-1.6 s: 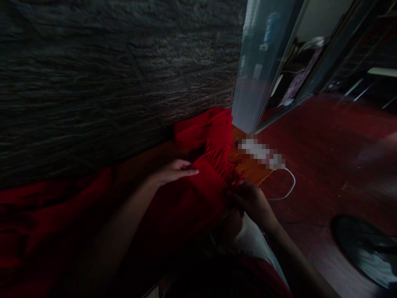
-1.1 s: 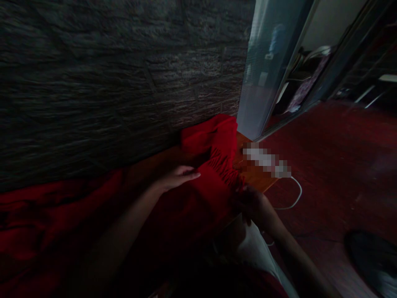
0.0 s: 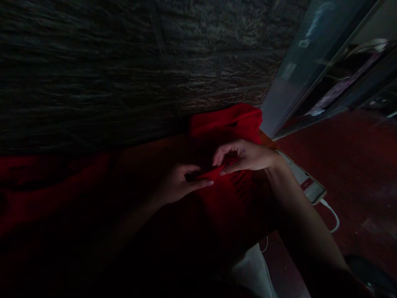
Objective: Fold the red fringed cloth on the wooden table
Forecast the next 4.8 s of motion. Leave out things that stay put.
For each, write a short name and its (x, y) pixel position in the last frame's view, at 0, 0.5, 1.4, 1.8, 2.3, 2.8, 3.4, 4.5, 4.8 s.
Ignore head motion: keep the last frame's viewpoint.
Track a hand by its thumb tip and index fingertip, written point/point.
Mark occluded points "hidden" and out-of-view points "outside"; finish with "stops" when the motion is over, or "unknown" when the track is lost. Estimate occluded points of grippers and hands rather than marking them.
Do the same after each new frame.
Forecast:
red fringed cloth: (183, 228) (181, 238) (181, 237) (174, 232) (150, 254) (132, 262) (120, 265) (131, 256) (120, 271)
left hand: (213, 181)/(208, 176) (212, 183)/(211, 178) (212, 177)/(206, 188) (200, 163)/(201, 163) (154, 205)/(161, 198) outside/(1, 263) outside/(6, 256) unknown
right hand: (222, 175)/(214, 167) (220, 177)/(214, 172) (216, 176)/(213, 173) (217, 172)/(215, 170) (220, 173)/(217, 170) (222, 169)/(221, 163) (219, 174)/(217, 169) stops

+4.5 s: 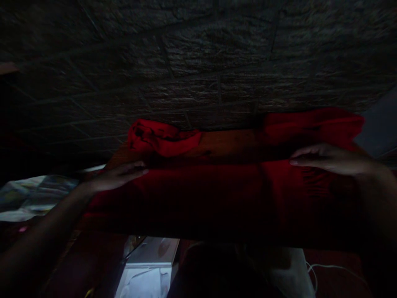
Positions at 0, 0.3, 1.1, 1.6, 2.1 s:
red fringed cloth: (205, 197) (204, 198) (201, 198) (199, 191) (193, 191)

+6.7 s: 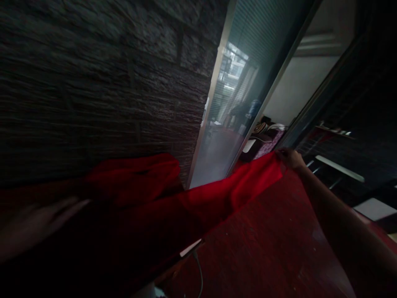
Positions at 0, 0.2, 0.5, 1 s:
red fringed cloth: (180, 219) (182, 213) (201, 205) (196, 203)
right hand: (276, 153)/(276, 155) (274, 138)/(273, 141) (272, 126)/(270, 131) unknown

